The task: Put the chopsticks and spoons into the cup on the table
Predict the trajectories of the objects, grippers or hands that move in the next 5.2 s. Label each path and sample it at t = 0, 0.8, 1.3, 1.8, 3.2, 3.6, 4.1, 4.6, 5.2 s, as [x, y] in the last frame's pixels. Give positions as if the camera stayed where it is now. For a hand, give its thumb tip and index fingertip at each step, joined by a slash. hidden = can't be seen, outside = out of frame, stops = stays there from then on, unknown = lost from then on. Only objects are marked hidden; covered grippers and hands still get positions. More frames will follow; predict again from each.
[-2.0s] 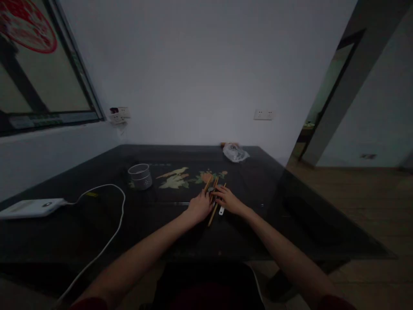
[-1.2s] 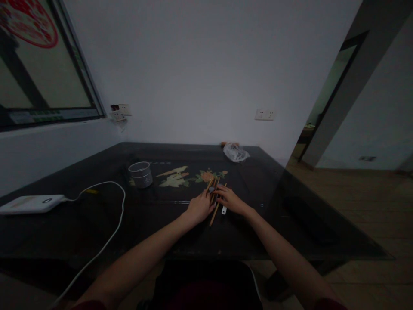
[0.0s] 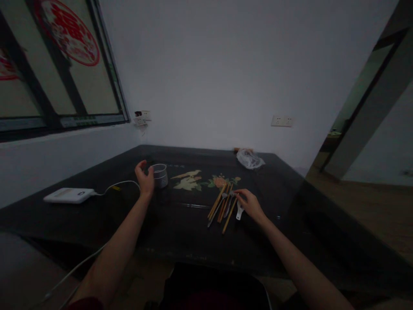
clear plastic cup: [159, 176] [158, 176] [165, 175] [182, 178] [213, 187] stops
left hand: [151, 168]/[145, 162] [150, 175]/[155, 172] [157, 175]/[162, 172] [175, 177]/[178, 174] [205, 190]/[207, 183] [204, 189]/[206, 183] [204, 189]/[206, 184] [202, 187]/[204, 182] [194, 180]/[195, 177]
right hand: [238, 195]/[234, 194] [164, 185]/[167, 174] [167, 187]/[168, 173] [186, 190]/[184, 178] [219, 203]/[219, 186] [219, 202]/[219, 186] [222, 198]/[218, 188] [223, 197]/[219, 187] [231, 190]/[227, 187]

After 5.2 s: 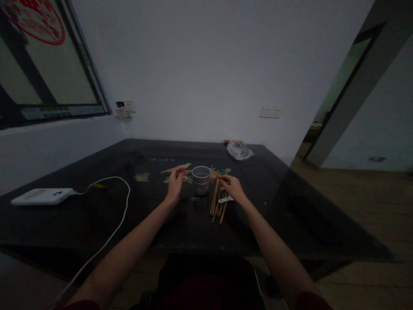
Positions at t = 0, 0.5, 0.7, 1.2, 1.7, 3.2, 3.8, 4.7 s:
pair of light wooden chopsticks: [214, 196] [214, 196] [214, 196] [215, 194] [215, 195] [213, 195] [215, 176] [210, 174]
left hand: [183, 173]/[184, 170] [203, 190]/[205, 191] [212, 202]/[212, 204] [213, 206]/[210, 209] [214, 206]/[209, 209] [212, 204]/[208, 207] [210, 191]/[213, 189] [209, 193]/[210, 194]
right hand: [221, 181]/[217, 179] [224, 182]/[221, 181] [223, 181]/[221, 178] [215, 181]/[219, 179] [216, 182]/[219, 181] [214, 180]/[216, 180] [214, 164]/[217, 169] [209, 170]/[211, 173]

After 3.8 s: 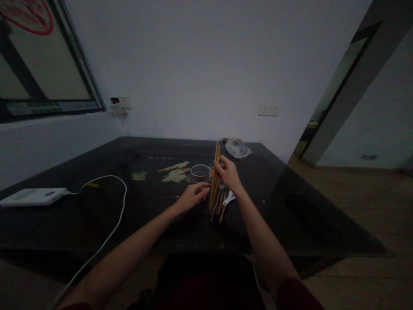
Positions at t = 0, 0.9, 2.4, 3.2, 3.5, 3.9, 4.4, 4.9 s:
pair of light wooden chopsticks: [215, 175] [210, 173] [211, 176] [209, 178] [207, 177] [213, 154] [212, 145] [202, 157]
right hand: [214, 162]/[217, 168] [209, 169]/[211, 172] [207, 174]/[209, 173] [208, 172]/[211, 173] [206, 171]/[209, 173] [215, 144]/[218, 148] [218, 136]/[218, 139] [199, 154]/[202, 156]

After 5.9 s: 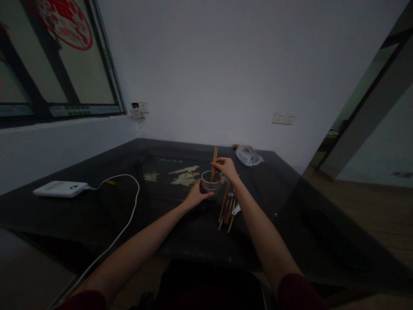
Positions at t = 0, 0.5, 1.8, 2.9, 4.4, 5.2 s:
left hand: [213, 194]/[208, 180] [214, 194]/[208, 181] [214, 195]/[208, 179] [207, 186]/[210, 177] [229, 211]/[223, 209] [228, 204]/[225, 206]
right hand: [210, 163]/[213, 165] [212, 163]/[214, 165] [244, 176]/[240, 177] [241, 185]/[238, 190] [235, 192]/[234, 194] [237, 190]/[235, 195]

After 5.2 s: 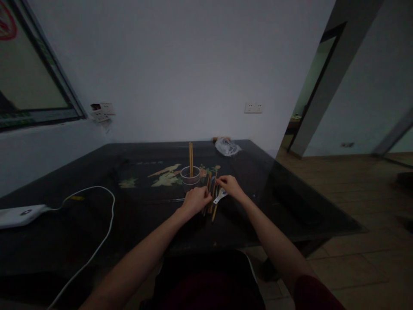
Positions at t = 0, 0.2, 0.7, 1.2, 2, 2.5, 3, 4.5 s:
pair of brown wooden chopsticks: [208, 186] [208, 186] [208, 186] [208, 186] [209, 187] [209, 188] [211, 189] [203, 171]
long thin metal spoon: [209, 198] [214, 197] [238, 192] [238, 195] [238, 197] [227, 197] stops
left hand: [209, 195]/[207, 197] [214, 193]/[212, 195] [234, 192]/[230, 191] [233, 194]/[231, 194] [226, 185]/[220, 187] [212, 193]/[208, 188] [209, 195]/[205, 192] [202, 182]/[200, 184]
right hand: [217, 181]/[216, 186] [217, 179]/[220, 186] [230, 181]/[235, 186] [231, 187]/[235, 191] [231, 185]/[234, 191] [230, 184]/[234, 190] [230, 184]/[234, 190] [203, 171]/[206, 176]

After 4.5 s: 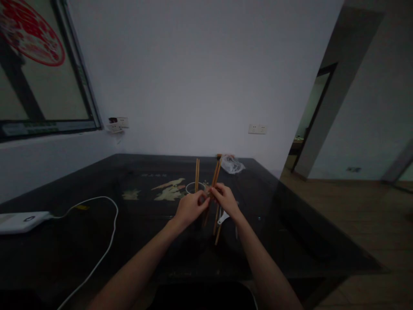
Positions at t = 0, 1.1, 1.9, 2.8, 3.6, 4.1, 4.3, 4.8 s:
pair of brown wooden chopsticks: [212, 189] [203, 200] [203, 201] [184, 162] [189, 167] [192, 173] [191, 172] [193, 176]
left hand: [208, 199]/[205, 201] [204, 192]/[204, 192] [204, 193]/[203, 192] [186, 154]/[186, 155] [192, 160]/[190, 161] [194, 168]/[192, 169] [193, 168]/[192, 168] [195, 172]/[194, 173]
right hand: [210, 188]/[212, 194] [201, 201]/[201, 205] [201, 202]/[203, 207] [207, 191]/[208, 187] unknown

